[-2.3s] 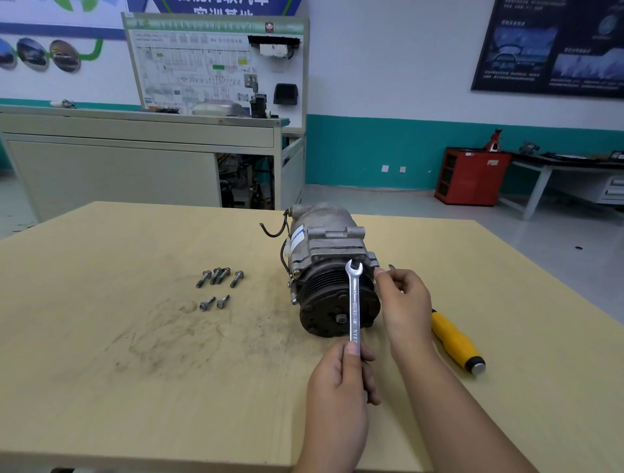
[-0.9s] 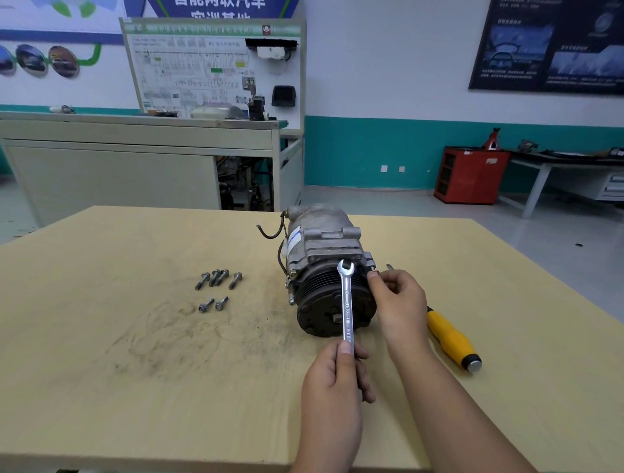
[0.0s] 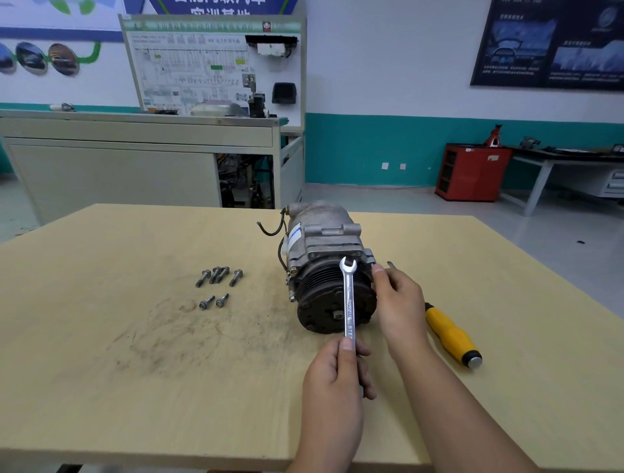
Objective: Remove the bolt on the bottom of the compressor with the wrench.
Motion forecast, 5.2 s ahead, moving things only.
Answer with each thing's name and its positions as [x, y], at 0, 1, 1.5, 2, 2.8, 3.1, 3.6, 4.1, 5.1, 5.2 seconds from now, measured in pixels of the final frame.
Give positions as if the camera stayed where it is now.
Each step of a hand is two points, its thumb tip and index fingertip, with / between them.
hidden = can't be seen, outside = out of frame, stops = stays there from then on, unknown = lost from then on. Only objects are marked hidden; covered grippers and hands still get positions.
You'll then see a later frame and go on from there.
silver open-end wrench: [350, 324] [157, 308] [143, 321] [139, 318] [275, 333] [290, 331] [296, 330] [298, 328] [303, 312] [305, 315]
short steel flange bolt: [373, 265] [219, 300] hidden hidden [186, 299] stops
left hand: [345, 337]/[371, 356] [151, 320]/[175, 332] [138, 337]/[163, 352] [132, 342]/[159, 355] [278, 340]/[288, 348] [290, 337]/[307, 332] [295, 334]/[313, 339] [299, 329]/[318, 339] [301, 308]/[311, 319] [301, 309]/[311, 322]
right hand: [375, 263]/[368, 283] [213, 301]/[219, 299] [192, 292]/[191, 290] [189, 290]/[191, 283] [268, 311]/[242, 318] [286, 310]/[263, 321] [294, 306]/[268, 320] [295, 302]/[268, 321] [297, 291]/[268, 314] [301, 292]/[270, 313]

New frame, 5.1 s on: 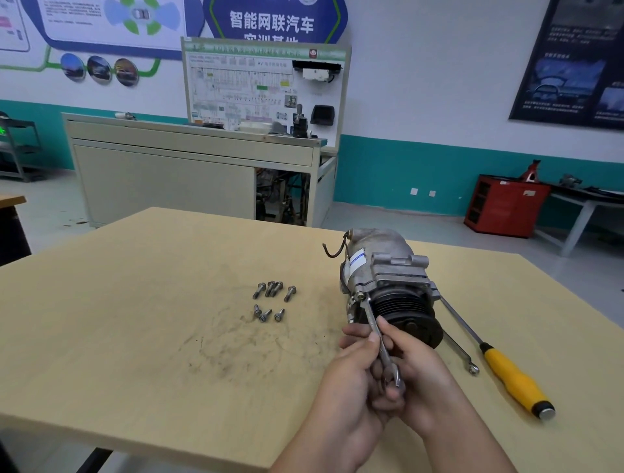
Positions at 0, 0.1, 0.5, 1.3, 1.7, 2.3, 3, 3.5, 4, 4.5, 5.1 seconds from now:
silver open-end wrench: [378, 339] [380, 343] [379, 344] [380, 345] [368, 348] [362, 350] [369, 350] [371, 354] [367, 356] [357, 353] [366, 355]
left hand: [377, 335]/[390, 348] [376, 336]/[388, 351] [375, 340]/[390, 352] [377, 341]/[390, 360] [374, 354]/[391, 391] [366, 363]/[380, 388] [374, 369]/[384, 390] [376, 370]/[387, 399] [365, 371]/[377, 395] [358, 374]/[357, 397] [373, 378]/[371, 417]
right hand: [370, 317]/[341, 336] [372, 319]/[346, 337] [371, 320]/[345, 339] [367, 320]/[357, 344] [355, 323]/[350, 342] [352, 322]/[335, 346] [358, 325]/[345, 344] [361, 329]/[344, 349] [357, 328]/[340, 347] [352, 330]/[336, 350] [353, 335]/[347, 358]

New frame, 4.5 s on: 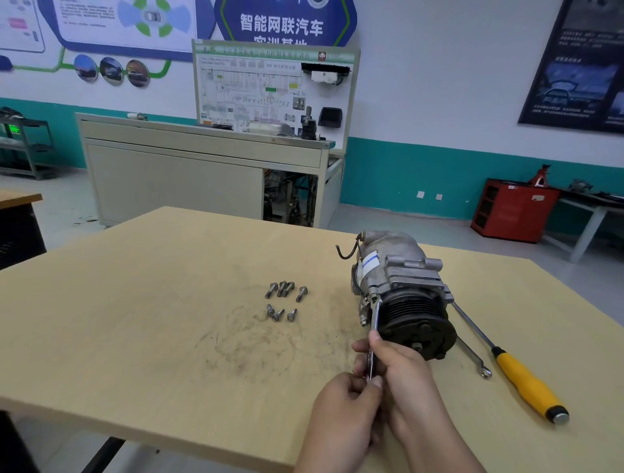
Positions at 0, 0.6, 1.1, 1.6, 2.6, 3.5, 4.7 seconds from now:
silver open-end wrench: [371, 353] [380, 356] [393, 354] [389, 350] [375, 358] [398, 354] [380, 359]
left hand: [373, 374]/[372, 396] [387, 378]/[385, 417] [404, 370]/[414, 410] [397, 359]/[412, 399] [373, 363]/[386, 404] [409, 375]/[427, 399] [377, 370]/[395, 404]
right hand: [366, 331]/[350, 350] [367, 335]/[361, 357] [389, 343]/[370, 354] [377, 335]/[372, 354] [369, 340]/[360, 357] [390, 346]/[373, 354] [374, 349]/[356, 357]

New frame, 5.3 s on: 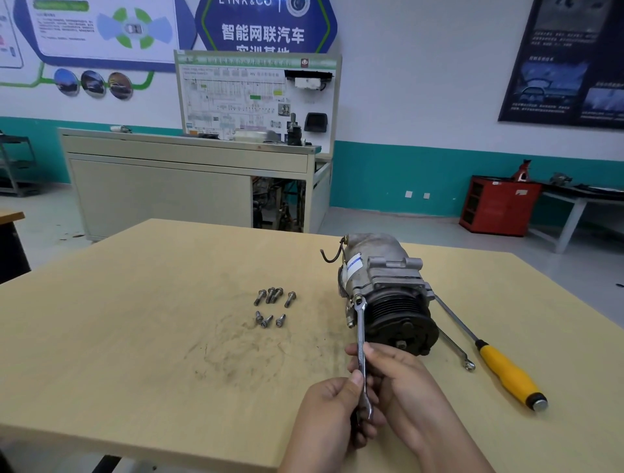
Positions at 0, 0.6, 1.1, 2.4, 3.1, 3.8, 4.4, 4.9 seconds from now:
left hand: [357, 368]/[372, 404] [371, 378]/[362, 403] [382, 379]/[390, 396] [360, 360]/[378, 391] [351, 371]/[365, 397] [376, 383]/[368, 406] [374, 383]/[362, 402] [367, 387]/[351, 402]
right hand: [357, 347]/[340, 356] [353, 348]/[344, 357] [362, 348]/[366, 361] [353, 337]/[341, 348] [351, 346]/[341, 352] [360, 343]/[343, 355] [361, 345]/[341, 357] [356, 349]/[338, 360]

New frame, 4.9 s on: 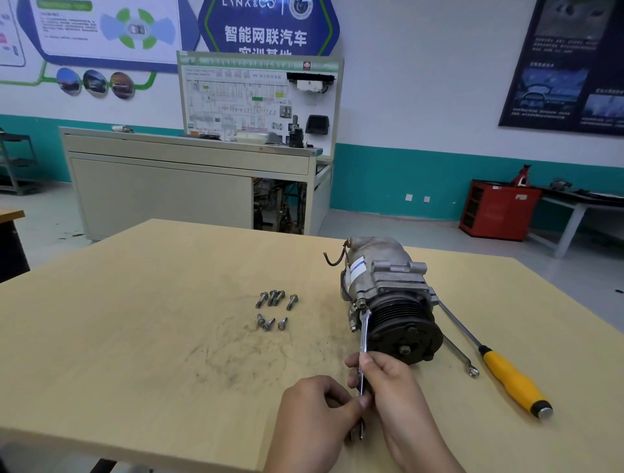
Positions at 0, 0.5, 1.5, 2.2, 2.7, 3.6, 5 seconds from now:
silver open-end wrench: [363, 371] [360, 366] [358, 365] [358, 366] [379, 364] [360, 357] [367, 365]
left hand: [371, 393]/[355, 408] [369, 396]/[356, 402] [361, 398]/[357, 400] [359, 395]/[364, 406] [391, 397]/[408, 406] [374, 361]/[388, 403] [374, 383]/[380, 400]
right hand: [359, 354]/[341, 365] [357, 353]/[339, 364] [355, 351]/[338, 360] [351, 348]/[345, 361] [368, 345]/[364, 358] [350, 340]/[349, 359] [356, 346]/[365, 367]

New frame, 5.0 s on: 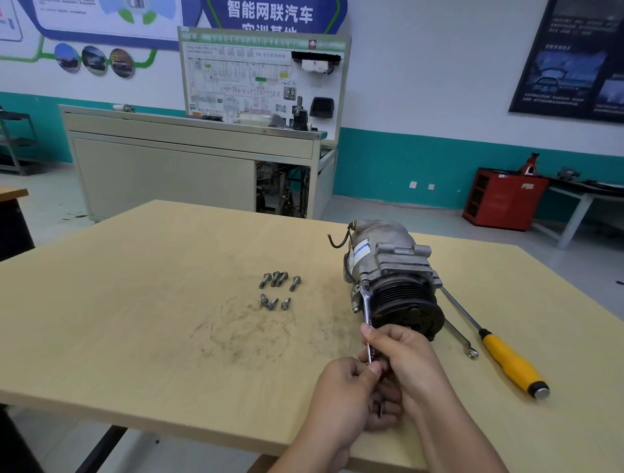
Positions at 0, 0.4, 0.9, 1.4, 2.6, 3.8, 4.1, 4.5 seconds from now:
left hand: [376, 361]/[381, 377] [391, 357]/[403, 375] [379, 345]/[400, 366] [368, 345]/[379, 361] [369, 354]/[377, 376] [360, 359]/[363, 373] [365, 365]/[375, 387] [384, 377]/[388, 385]
right hand: [358, 326]/[367, 345] [364, 325]/[382, 343] [363, 322]/[364, 339] [355, 315]/[351, 332] [360, 322]/[348, 337] [361, 317]/[353, 328] [365, 330]/[356, 345] [367, 327]/[357, 343]

